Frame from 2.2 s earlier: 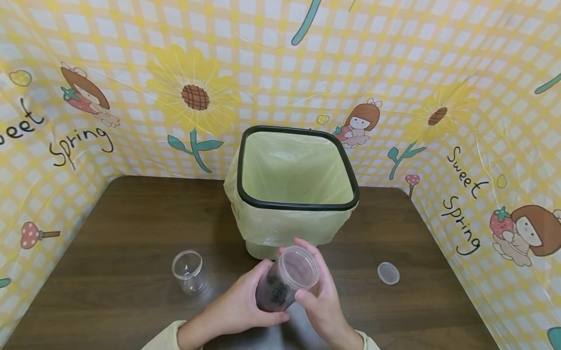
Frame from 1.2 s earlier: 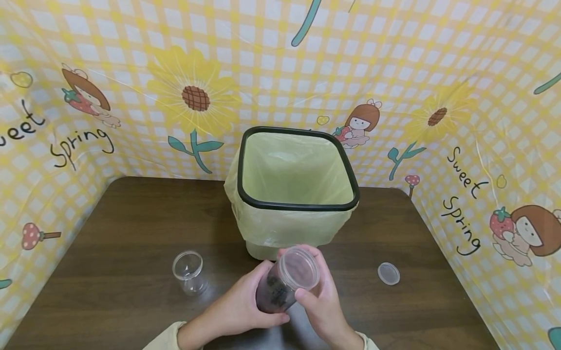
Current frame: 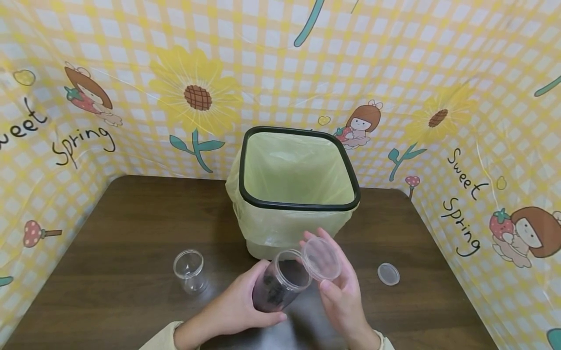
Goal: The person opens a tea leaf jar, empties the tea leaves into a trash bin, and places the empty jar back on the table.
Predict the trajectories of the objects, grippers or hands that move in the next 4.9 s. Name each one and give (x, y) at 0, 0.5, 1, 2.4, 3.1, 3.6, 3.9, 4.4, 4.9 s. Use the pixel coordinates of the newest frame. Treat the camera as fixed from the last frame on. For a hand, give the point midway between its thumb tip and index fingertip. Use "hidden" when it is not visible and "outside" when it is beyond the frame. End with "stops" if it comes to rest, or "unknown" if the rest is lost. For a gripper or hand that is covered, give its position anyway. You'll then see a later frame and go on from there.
clear round tea jar lid: (321, 259) (336, 256) (350, 255) (355, 254) (351, 264) (349, 270) stops
right hand: (310, 250) (325, 253) (340, 247) (343, 251) (340, 260) (338, 265) (338, 269) (338, 270) (338, 265)

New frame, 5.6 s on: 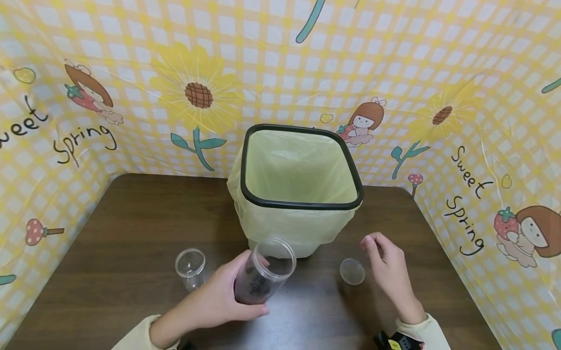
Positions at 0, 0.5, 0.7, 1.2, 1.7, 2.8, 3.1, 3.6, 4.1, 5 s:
tall clear plastic tea jar: (265, 272) (256, 266) (253, 263) (238, 250) (220, 228) (203, 160) (207, 155) (215, 137) (222, 134) (231, 132)
left hand: (261, 286) (252, 279) (249, 276) (236, 264) (221, 241) (203, 181) (205, 173) (207, 155) (208, 149) (209, 131)
right hand: (354, 240) (355, 224) (355, 217) (353, 205) (346, 203) stops

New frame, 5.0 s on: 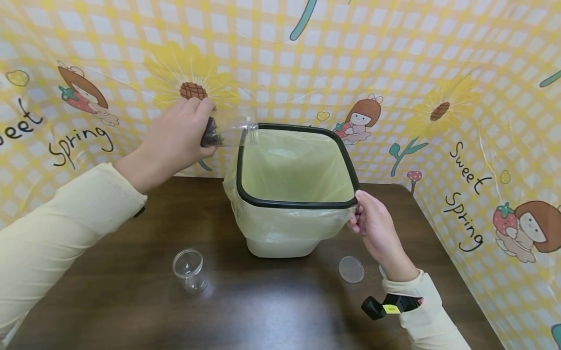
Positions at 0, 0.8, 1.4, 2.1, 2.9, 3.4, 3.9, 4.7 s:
tall clear plastic tea jar: (226, 131) (233, 124) (242, 127) (245, 128) (246, 128) stops
left hand: (204, 131) (210, 118) (223, 110) (228, 113) (230, 110) stops

